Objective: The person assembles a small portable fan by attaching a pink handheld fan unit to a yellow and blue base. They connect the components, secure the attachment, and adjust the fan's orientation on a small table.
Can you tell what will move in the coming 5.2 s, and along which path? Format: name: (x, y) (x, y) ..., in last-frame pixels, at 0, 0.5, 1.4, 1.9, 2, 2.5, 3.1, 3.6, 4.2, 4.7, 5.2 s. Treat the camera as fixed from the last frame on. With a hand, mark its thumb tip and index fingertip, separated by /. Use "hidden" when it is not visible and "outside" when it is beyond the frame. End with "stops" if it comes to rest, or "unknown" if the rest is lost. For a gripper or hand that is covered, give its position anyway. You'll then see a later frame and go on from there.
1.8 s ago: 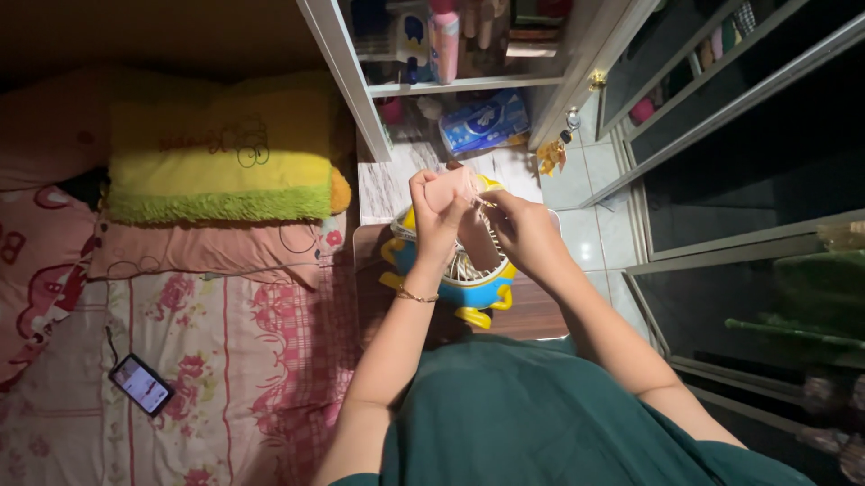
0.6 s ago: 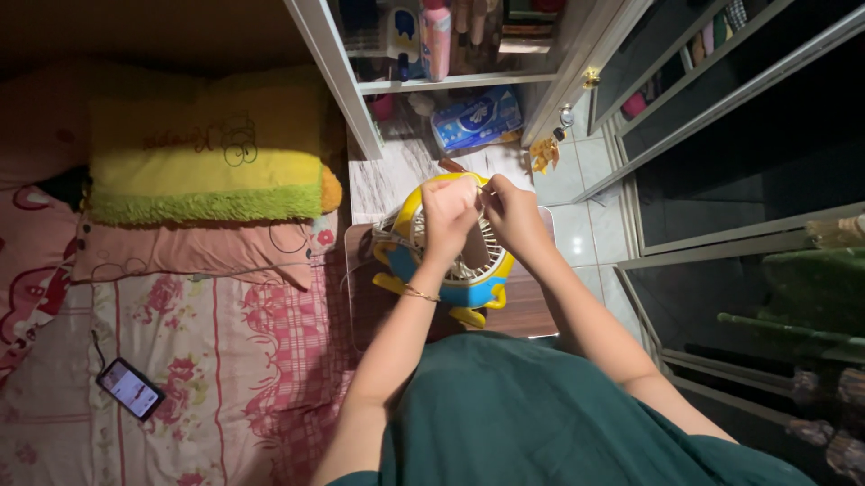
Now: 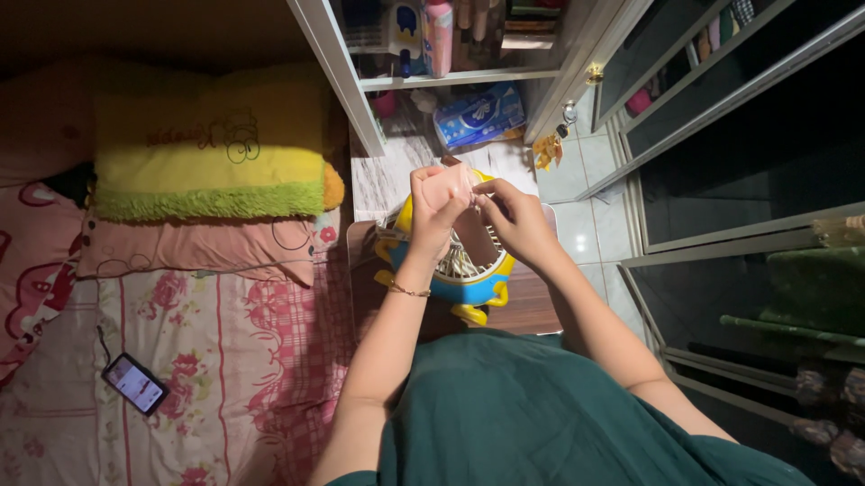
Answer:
left hand: (464, 198)/(440, 173) (465, 206)/(439, 175) (469, 213)/(442, 173) (460, 213)/(437, 172) (460, 212)/(438, 171) (466, 209)/(439, 172) (471, 214)/(443, 174) stops
right hand: (479, 201)/(476, 193) (475, 213)/(484, 213) (482, 217)/(487, 216) (501, 199)/(493, 187) (502, 200)/(490, 187) (491, 209)/(483, 201) (486, 212)/(486, 206) (487, 216)/(490, 214) (488, 216)/(484, 208) (492, 218)/(495, 223) (488, 216)/(489, 221)

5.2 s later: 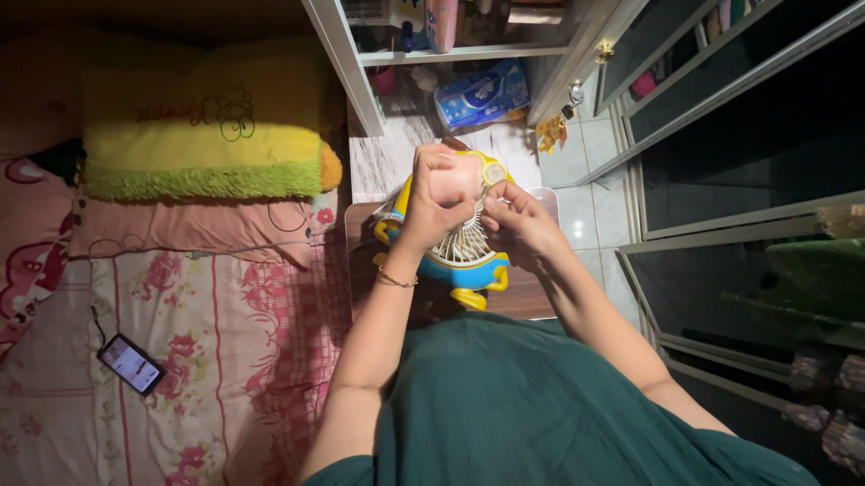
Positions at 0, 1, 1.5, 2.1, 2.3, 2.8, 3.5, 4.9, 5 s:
pink handheld fan: (457, 184) (453, 182) (451, 184) (445, 187) (440, 189) (448, 193) (467, 198) (459, 211) (456, 209)
left hand: (471, 201)/(450, 166) (467, 195)/(441, 162) (465, 194)/(441, 159) (453, 189)/(430, 155) (453, 187)/(429, 156) (465, 185)/(441, 159) (453, 174)/(450, 160) (474, 219)/(447, 180) (473, 218)/(444, 180)
right hand: (490, 200)/(491, 205) (478, 193)/(481, 199) (479, 193)/(482, 199) (475, 195)/(482, 192) (477, 187)/(473, 183) (485, 191)/(480, 195) (497, 201)/(487, 189) (498, 225)/(483, 211) (496, 223)/(483, 212)

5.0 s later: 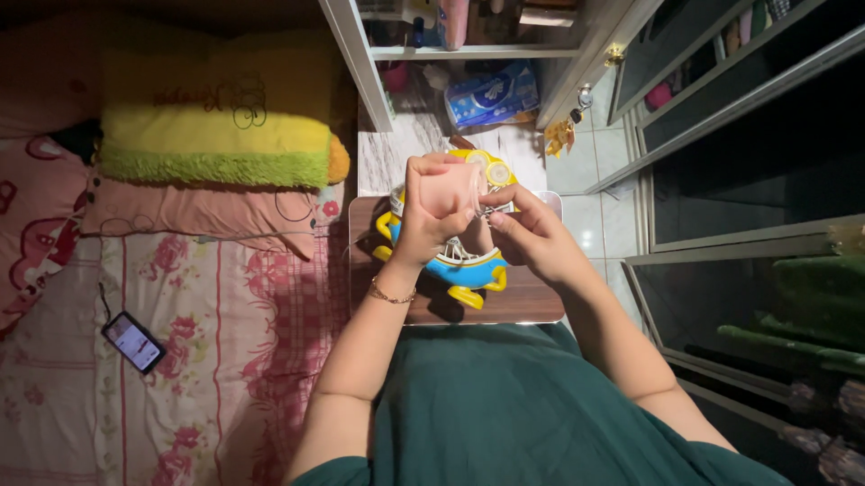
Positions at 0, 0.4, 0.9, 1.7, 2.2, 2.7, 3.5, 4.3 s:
pink handheld fan: (456, 201) (453, 199) (463, 194) (469, 196) (464, 198) (472, 209) (468, 205) (458, 197)
left hand: (472, 211)/(445, 172) (470, 212)/(443, 173) (465, 205)/(448, 161) (476, 224)/(462, 175) (479, 207)/(461, 181) (473, 212)/(467, 192) (471, 200)/(461, 184) (463, 198)/(450, 183)
right hand: (494, 217)/(482, 206) (493, 216)/(482, 208) (500, 209)/(489, 190) (487, 219)/(506, 174) (481, 237)/(498, 184) (514, 225)/(520, 196) (511, 230)/(499, 216) (496, 220)/(485, 209)

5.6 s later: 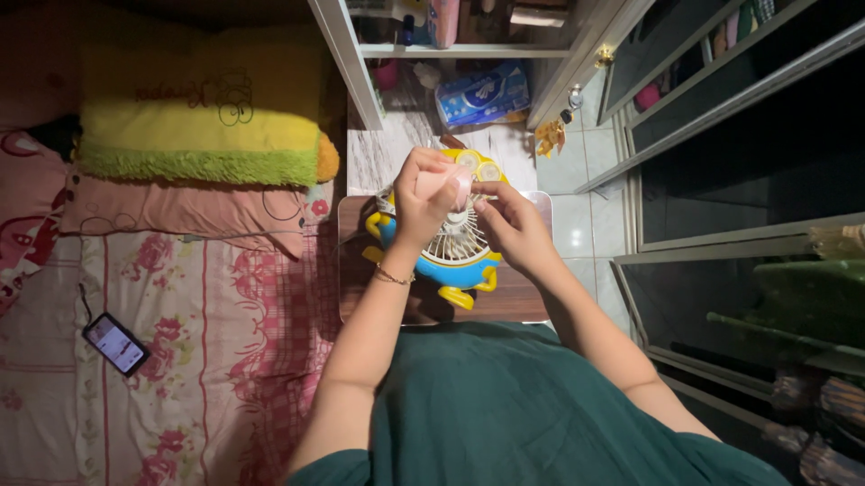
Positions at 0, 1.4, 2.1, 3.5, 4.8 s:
pink handheld fan: (446, 188) (449, 178) (450, 196) (476, 189) (482, 181)
left hand: (454, 181)/(440, 171) (458, 171)/(439, 163) (446, 162)/(436, 157) (447, 152)/(460, 142) (499, 199)/(470, 152)
right hand: (479, 207)/(469, 194) (481, 195)/(470, 184) (492, 190)/(483, 171) (479, 230)/(497, 200) (480, 218)/(503, 189)

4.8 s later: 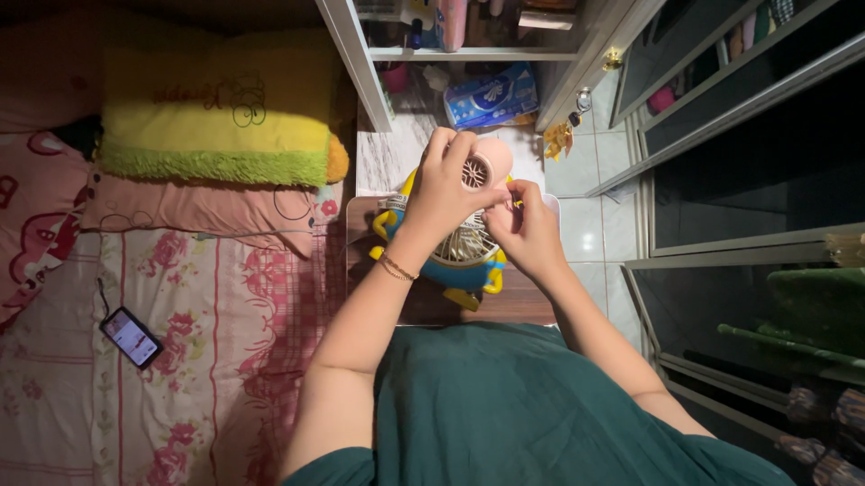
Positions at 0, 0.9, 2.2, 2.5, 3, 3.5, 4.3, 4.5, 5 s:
pink handheld fan: (488, 178) (488, 175) (453, 217) (453, 217) (451, 221) (449, 222) (452, 230) stops
left hand: (505, 196)/(476, 149) (509, 189)/(473, 128) (460, 202)/(452, 170) (462, 188)/(448, 164) (445, 193)/(445, 172) (447, 192)/(446, 173) (454, 202)/(450, 180) (458, 210)/(454, 179) (458, 215)/(453, 190)
right hand: (485, 215)/(509, 187) (491, 206)/(504, 186) (469, 200)/(469, 193) (473, 195)/(476, 191) (465, 199)/(467, 197) (463, 195)/(463, 200) (469, 195)/(472, 204) (469, 201)/(470, 210) (469, 201)/(482, 212)

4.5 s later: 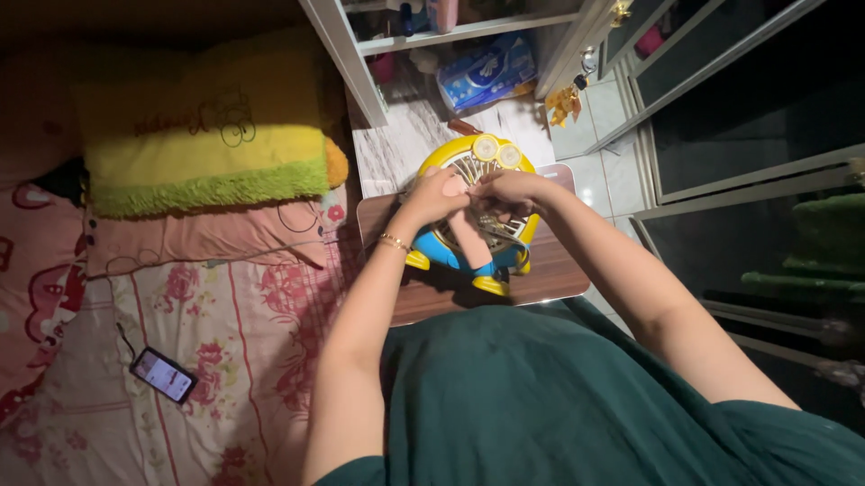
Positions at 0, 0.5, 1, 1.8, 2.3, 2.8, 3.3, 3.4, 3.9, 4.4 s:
left hand: (464, 201)/(455, 170) (465, 206)/(457, 182) (459, 206)/(455, 180) (471, 204)/(454, 166) (459, 180)/(453, 163) (454, 184)/(453, 164) stops
right hand: (474, 190)/(476, 199) (474, 190)/(488, 199) (468, 192)/(472, 202) (534, 170)/(534, 179) (480, 190)/(479, 192) (479, 184)/(474, 188) (478, 188)/(471, 189) (476, 188)/(471, 190) (473, 184)/(476, 192) (466, 185)/(476, 189)

